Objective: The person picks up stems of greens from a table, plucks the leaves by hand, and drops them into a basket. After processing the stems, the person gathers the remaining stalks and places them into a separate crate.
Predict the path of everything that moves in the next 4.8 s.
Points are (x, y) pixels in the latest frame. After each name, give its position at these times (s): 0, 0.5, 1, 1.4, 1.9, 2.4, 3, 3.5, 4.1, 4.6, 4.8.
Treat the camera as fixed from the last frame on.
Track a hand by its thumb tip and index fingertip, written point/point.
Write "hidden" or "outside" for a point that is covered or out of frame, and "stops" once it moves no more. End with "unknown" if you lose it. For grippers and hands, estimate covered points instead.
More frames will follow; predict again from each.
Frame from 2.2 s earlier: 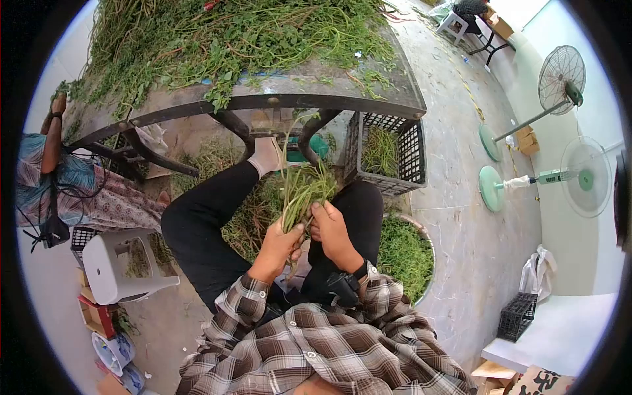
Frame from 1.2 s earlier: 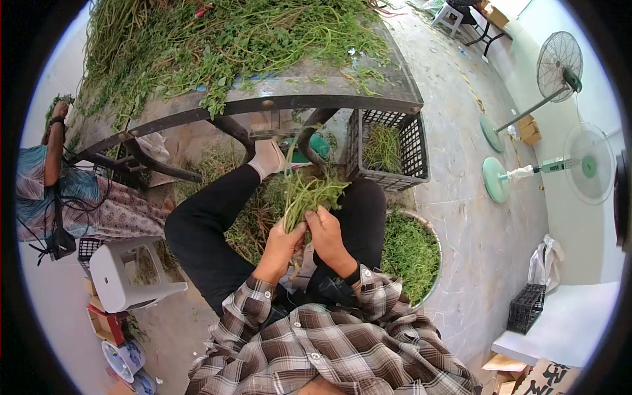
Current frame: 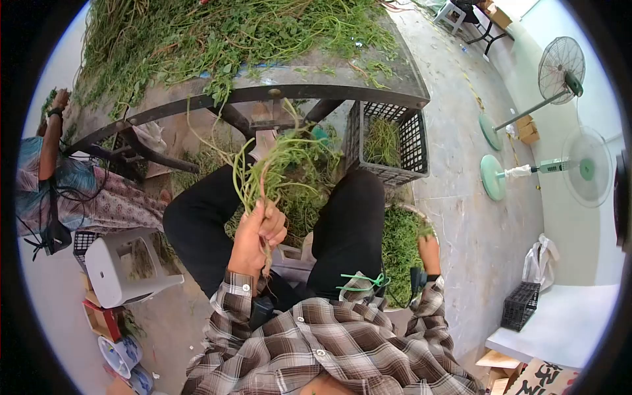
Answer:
bunch of green stems: (269, 178) (280, 178) (274, 179) (302, 192) (254, 176) (267, 180) (276, 181) (272, 188) (258, 178) (286, 189) (300, 195)
long leafy sprig: hidden hidden hidden hidden hidden hidden hidden (363, 153) (397, 166) (341, 195) hidden
left hand: (257, 197)/(268, 215) (262, 200)/(273, 219) (257, 204)/(269, 223) (287, 213)/(293, 236) (243, 202)/(250, 220) (252, 208)/(260, 227) (264, 207)/(271, 221) (262, 211)/(265, 227) (242, 200)/(254, 212) (290, 203)/(302, 209) (300, 206)/(314, 210)
right hand: (419, 235)/(420, 236) (339, 215)/(341, 190) (315, 198)/(312, 192) (385, 146)/(383, 155) (374, 170)/(371, 183) (279, 217)/(274, 200) (321, 184)/(320, 178) (376, 149)/(374, 148) (406, 148)/(404, 155) (343, 187)/(344, 181) (325, 197)/(328, 193)

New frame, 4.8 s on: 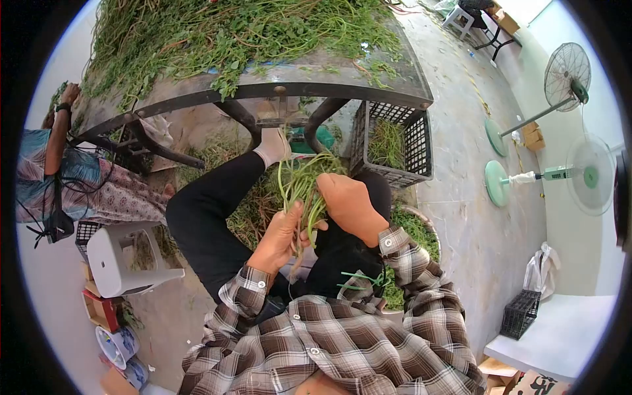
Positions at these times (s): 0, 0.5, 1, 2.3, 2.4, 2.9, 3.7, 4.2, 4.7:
bunch of green stems: (301, 190) (305, 182) (288, 181) (295, 191) (294, 190) (294, 190) (275, 183) (287, 184) (292, 186)
left hand: (300, 200)/(314, 206) (317, 204)/(317, 211) (287, 204)/(291, 206) (288, 214)/(295, 229) (288, 214)/(299, 223) (283, 201)/(293, 224) (261, 204)/(267, 231) (268, 202)/(274, 225) (274, 202)/(279, 224)
right hand: (326, 193)/(329, 190) (330, 182)/(332, 179) (435, 196)/(438, 198) (316, 203)/(308, 169) (314, 201)/(307, 172) (318, 197)/(311, 185) (420, 162)/(420, 168) (438, 223)/(433, 225) (438, 248)/(436, 247)

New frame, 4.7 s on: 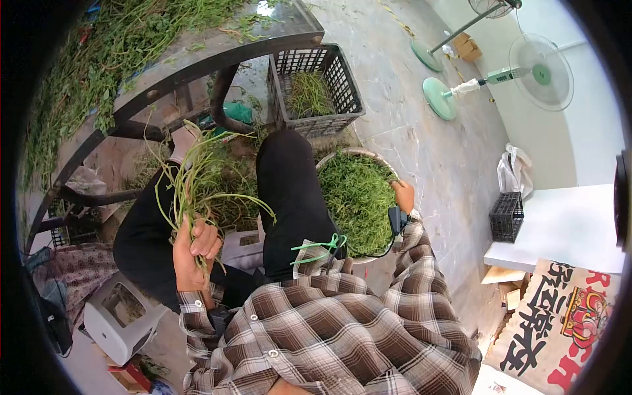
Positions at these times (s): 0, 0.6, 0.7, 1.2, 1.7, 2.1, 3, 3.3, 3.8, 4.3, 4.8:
bunch of green stems: (192, 188) (201, 187) (205, 187) (211, 183) (217, 181) (199, 186) (207, 201) (207, 198) (215, 198) (225, 180) (206, 186)
left hand: (182, 212)/(194, 232) (190, 212)/(202, 231) (193, 210)/(205, 229) (199, 206)/(210, 221) (203, 203)/(214, 220) (195, 210)/(206, 226) (214, 216)/(224, 220) (225, 222)/(225, 219) (233, 221)/(234, 218) (237, 206)/(238, 199) (215, 212)/(223, 212)
right hand: (392, 183)/(390, 182) (377, 187)/(381, 185) (372, 190)/(376, 184) (364, 191)/(363, 180) (389, 190)/(393, 189) (381, 156)/(375, 157) (262, 201)/(251, 193) (260, 202)/(247, 185) (250, 216)/(240, 207) (257, 191)/(251, 184) (369, 149)/(373, 150)

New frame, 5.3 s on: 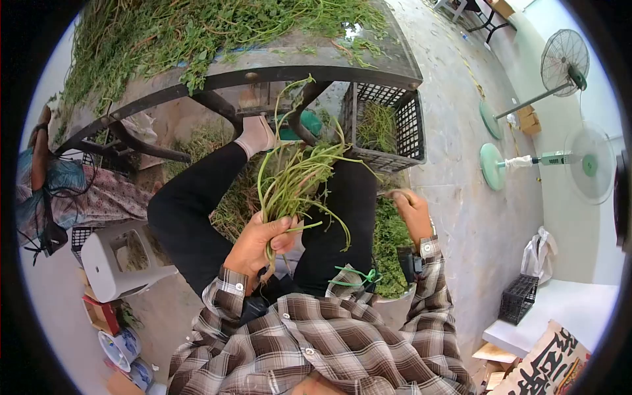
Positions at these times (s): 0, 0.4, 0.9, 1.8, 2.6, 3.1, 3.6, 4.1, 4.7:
bunch of green stems: (293, 188) (290, 188) (292, 189) (301, 194) (277, 185) (276, 188) (278, 189) (282, 192) (285, 191)
handful of plucked leaves: hidden hidden (332, 221) hidden (365, 197) (329, 223) (327, 226) stops
left hand: (288, 217)/(294, 212) (282, 221)/(289, 224) (285, 221)/(292, 222) (289, 214)/(291, 235) (259, 207)/(267, 229) (263, 213)/(270, 234) (266, 213)/(274, 233) (271, 214)/(276, 235) (274, 214)/(280, 234)
right hand: (396, 197)/(391, 197) (327, 194)/(329, 163) (321, 197)/(320, 170) (347, 171)/(349, 162) (353, 159)/(351, 166) (309, 187)/(304, 165) (301, 199)/(296, 170) (305, 196)/(304, 171) (305, 198)/(305, 183)

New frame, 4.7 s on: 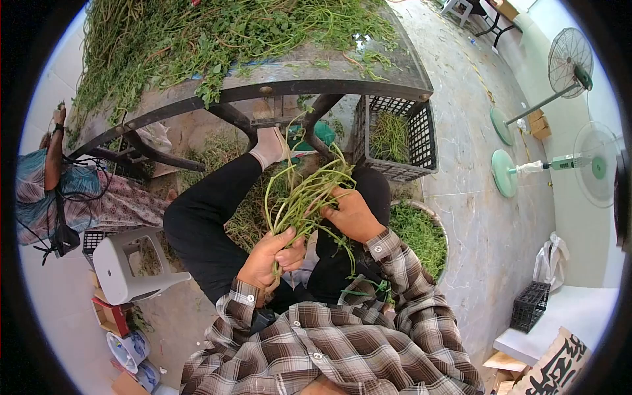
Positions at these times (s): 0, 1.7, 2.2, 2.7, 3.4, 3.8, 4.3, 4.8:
right hand: (320, 210)/(320, 195) (322, 213)/(321, 197) (322, 213)/(320, 199) (323, 212)/(321, 199) (331, 207)/(330, 187) (327, 208)/(325, 187) (326, 209)/(328, 194) (325, 211)/(328, 198)

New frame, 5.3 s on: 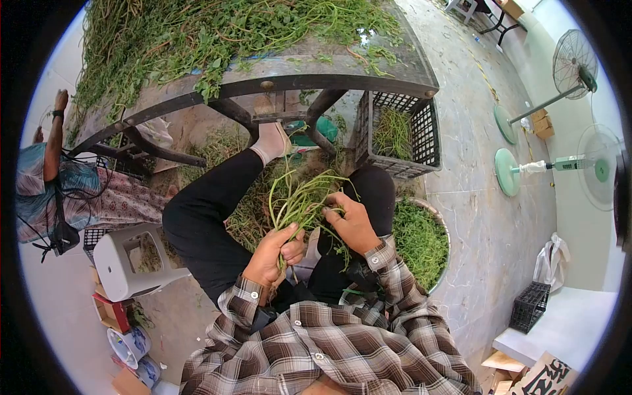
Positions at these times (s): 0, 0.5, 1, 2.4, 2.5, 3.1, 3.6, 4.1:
bunch of green stems: (298, 203) (298, 204) (298, 204) (290, 201) (288, 200) (296, 203) (300, 203) (284, 199)
handful of plucked leaves: (340, 248) (339, 248) (339, 248) (349, 238) (349, 238) (342, 241) (338, 241) (342, 249)
left hand: (293, 222)/(298, 237) (293, 222)/(298, 237) (293, 222)/(298, 237) (287, 218)/(292, 233) (284, 217)/(289, 231) (287, 221)/(292, 236) (291, 222)/(298, 239) (278, 216)/(284, 232)
right hand: (327, 211)/(329, 200) (326, 212)/(328, 201) (325, 212)/(326, 201) (337, 205)/(335, 202) (338, 207)/(334, 205) (324, 210)/(320, 204) (316, 215)/(311, 206) (316, 224)/(315, 222)

